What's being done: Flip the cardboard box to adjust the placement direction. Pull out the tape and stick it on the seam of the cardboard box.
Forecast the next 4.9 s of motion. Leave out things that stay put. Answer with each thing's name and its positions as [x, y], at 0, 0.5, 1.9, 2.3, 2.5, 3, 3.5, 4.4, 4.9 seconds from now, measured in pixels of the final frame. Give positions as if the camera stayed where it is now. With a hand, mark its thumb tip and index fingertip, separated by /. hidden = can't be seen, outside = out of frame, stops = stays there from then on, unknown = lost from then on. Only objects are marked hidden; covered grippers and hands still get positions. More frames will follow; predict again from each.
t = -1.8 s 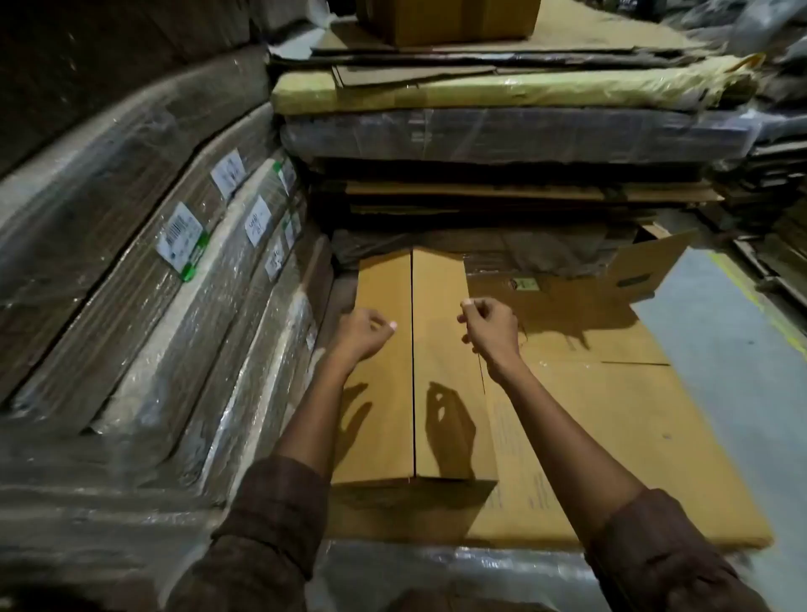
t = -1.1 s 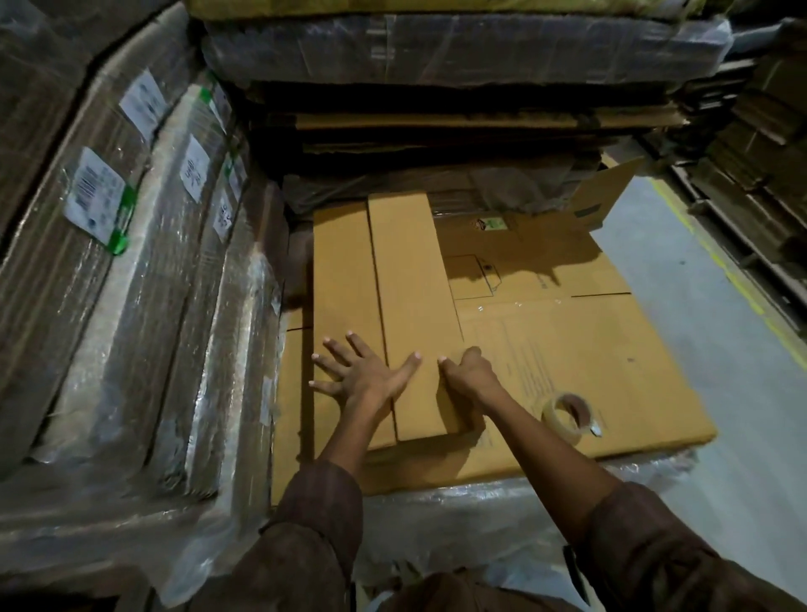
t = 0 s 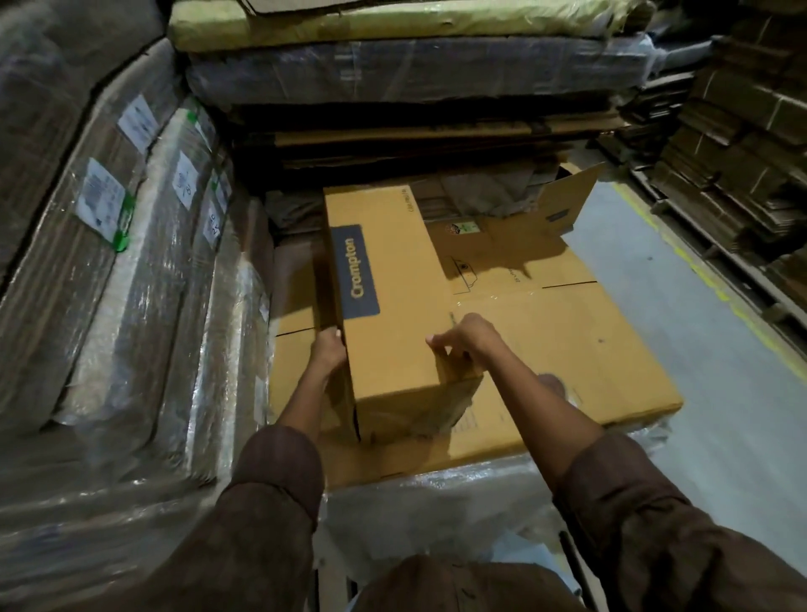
brown Crompton cardboard box: [397, 303] [406, 300] [361, 321] [361, 320] [378, 326] stops
roll of clear packing tape: [551, 385] [551, 385] [551, 385] [551, 385] [551, 385] [551, 385] [551, 385] [521, 394] [457, 309]
left hand: [345, 332]/[352, 344] [386, 327]/[365, 332] [364, 353]/[342, 321] [420, 412]/[417, 361] [416, 403]/[418, 359] [420, 382]/[422, 352] [425, 384]/[422, 360] [469, 366]/[452, 346] [431, 261]/[429, 289]
right hand: [422, 339]/[449, 348] [463, 299]/[471, 332] [447, 380]/[452, 386] [448, 401]/[455, 370] [439, 392]/[453, 369] [449, 391]/[451, 355] [473, 384]/[461, 369] [508, 386]/[510, 386] [466, 313]/[454, 270]

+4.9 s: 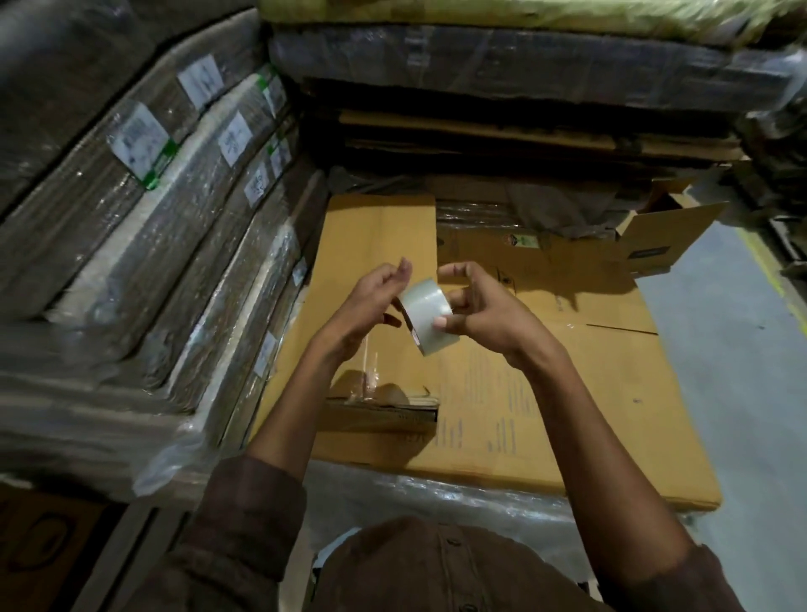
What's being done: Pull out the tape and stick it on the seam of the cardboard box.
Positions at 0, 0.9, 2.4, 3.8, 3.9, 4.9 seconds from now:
roll of clear packing tape: [427, 317] [387, 273] [390, 289] [389, 257] [390, 264] [353, 281]
left hand: [412, 261]/[411, 289] [357, 254]/[365, 237] [368, 270]/[372, 276] [345, 237]/[362, 239] [346, 244]/[361, 247] [339, 225]/[351, 248]
right hand: [436, 322]/[440, 275] [394, 269]/[412, 207] [431, 199]/[393, 271] [475, 201]/[385, 236] [467, 214]/[384, 242] [326, 275]/[336, 230]

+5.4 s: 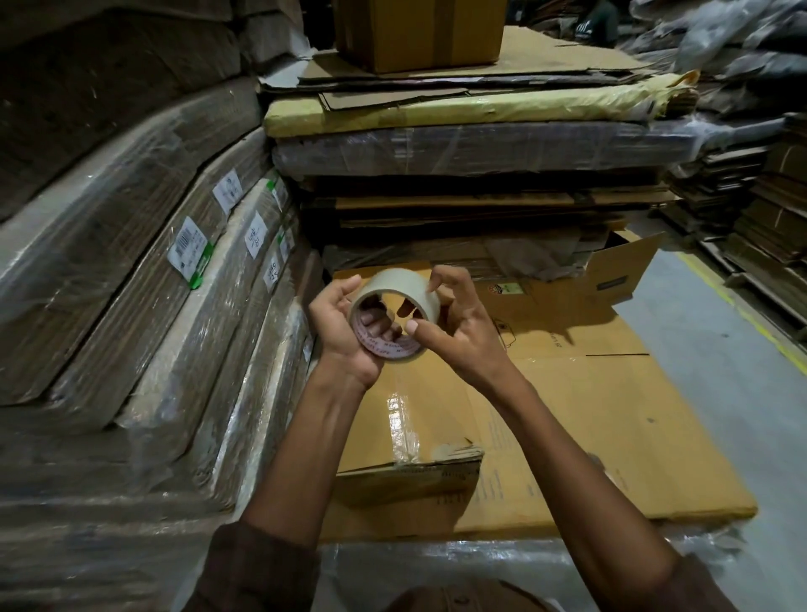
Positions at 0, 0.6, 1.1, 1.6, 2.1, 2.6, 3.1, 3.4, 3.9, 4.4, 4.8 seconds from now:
roll of clear packing tape: [393, 314] [399, 322] [395, 307] [395, 296] [429, 327] [468, 335] [497, 367] [514, 358] [501, 345] [478, 340] [458, 347]
left hand: [365, 280]/[388, 292] [380, 249]/[390, 281] [370, 257]/[385, 277] [370, 264]/[394, 275] [406, 304]/[419, 299] [448, 322]/[442, 328] [488, 353]/[487, 360] [497, 355]/[506, 350] [476, 338]/[495, 335] [468, 326]/[472, 327] [450, 326]/[457, 331]
right hand: [404, 317]/[425, 281] [395, 308]/[406, 277] [399, 300]/[419, 270] [403, 300]/[423, 272] [435, 326]/[427, 304] [514, 290]/[472, 333] [519, 302]/[504, 357] [531, 291]/[531, 342] [529, 278]/[501, 323] [506, 271]/[480, 324] [480, 269]/[469, 335]

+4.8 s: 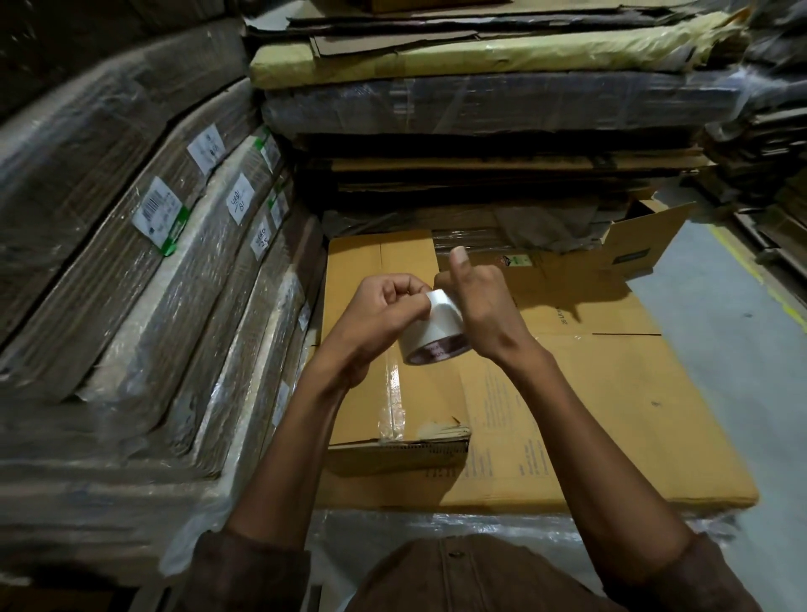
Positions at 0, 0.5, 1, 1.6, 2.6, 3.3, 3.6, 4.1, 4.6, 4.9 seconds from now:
roll of clear packing tape: [434, 329] [393, 340] [382, 332] [375, 285] [396, 303] [370, 258] [375, 245] [398, 315] [403, 305] [396, 290]
left hand: [426, 306]/[434, 312] [339, 239]/[383, 299] [299, 224]/[376, 268] [290, 231]/[350, 252] [370, 195]/[387, 251] [312, 211]/[352, 245] [322, 220]/[366, 223] [402, 202]/[415, 244] [390, 199]/[394, 246] [367, 200]/[370, 245]
right hand: [459, 244]/[449, 316] [359, 346]/[364, 300] [365, 326]/[375, 294] [389, 299]/[409, 259] [396, 279]/[410, 252] [399, 284]/[421, 247] [405, 266]/[435, 234] [428, 275]/[427, 258] [428, 272]/[438, 256] [428, 272]/[439, 253]

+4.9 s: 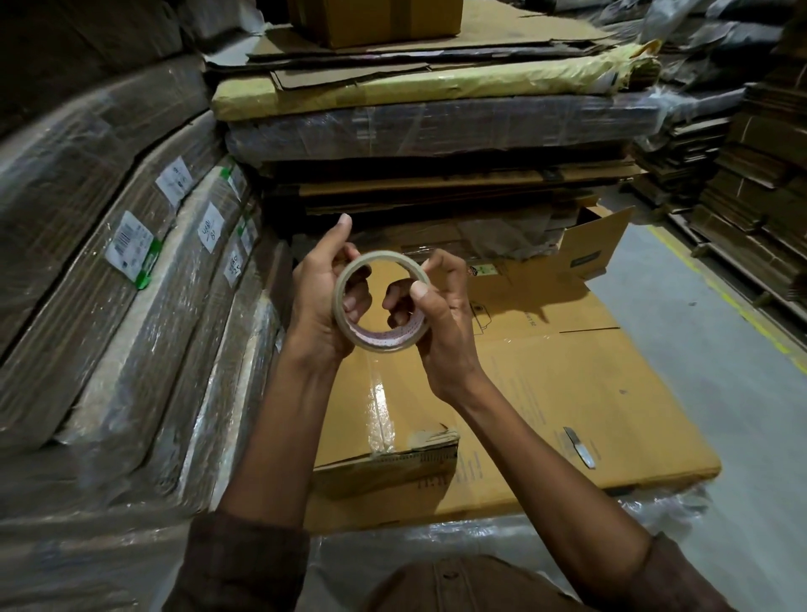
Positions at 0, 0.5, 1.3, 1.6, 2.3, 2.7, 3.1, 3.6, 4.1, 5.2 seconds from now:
roll of clear packing tape: [382, 302] [359, 278] [358, 296] [390, 310] [417, 315] [417, 328] [418, 299] [404, 321] [414, 312] [433, 303]
left hand: [348, 220]/[354, 261] [285, 246]/[320, 275] [319, 255]/[362, 267] [374, 283]/[382, 265] [389, 309]/[393, 307] [408, 317]/[413, 326] [397, 293]/[394, 305] [404, 296]/[406, 318] [391, 298]/[395, 316] [399, 316]/[420, 298]
right hand: [412, 282]/[420, 264] [377, 300]/[397, 268] [373, 306]/[404, 283] [380, 313]/[416, 260] [483, 252]/[430, 289] [463, 253]/[437, 318] [487, 239]/[418, 277] [454, 249]/[417, 295] [477, 249]/[429, 298] [521, 238]/[431, 276]

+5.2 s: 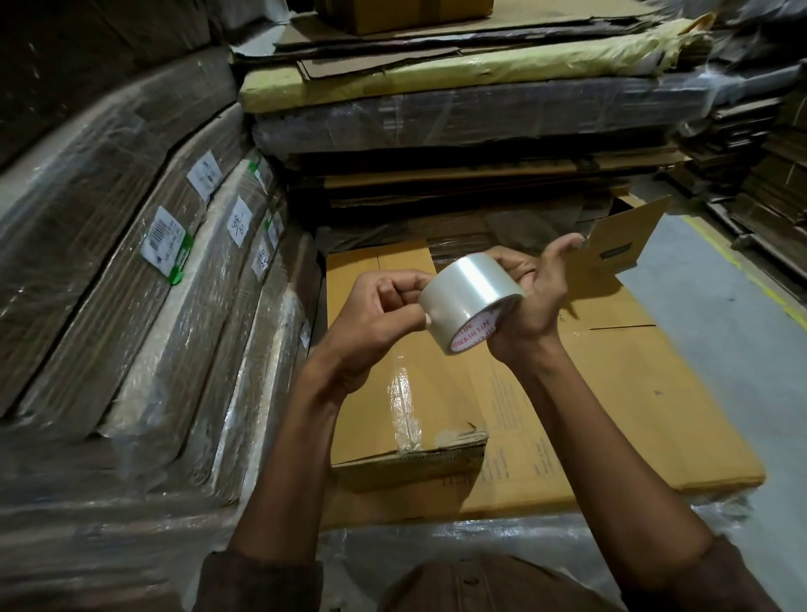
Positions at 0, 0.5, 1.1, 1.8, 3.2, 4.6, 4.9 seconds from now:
left hand: [436, 317]/[457, 298] [438, 290]/[413, 320] [437, 294]/[442, 318] [431, 300]/[446, 320] [449, 287]/[448, 284] [427, 284]/[425, 321] [424, 290]/[450, 290]
right hand: [566, 234]/[469, 275] [548, 227]/[466, 285] [559, 233]/[475, 286] [556, 231]/[473, 286] [556, 240]/[480, 286] [545, 223]/[474, 285] [551, 224]/[478, 283]

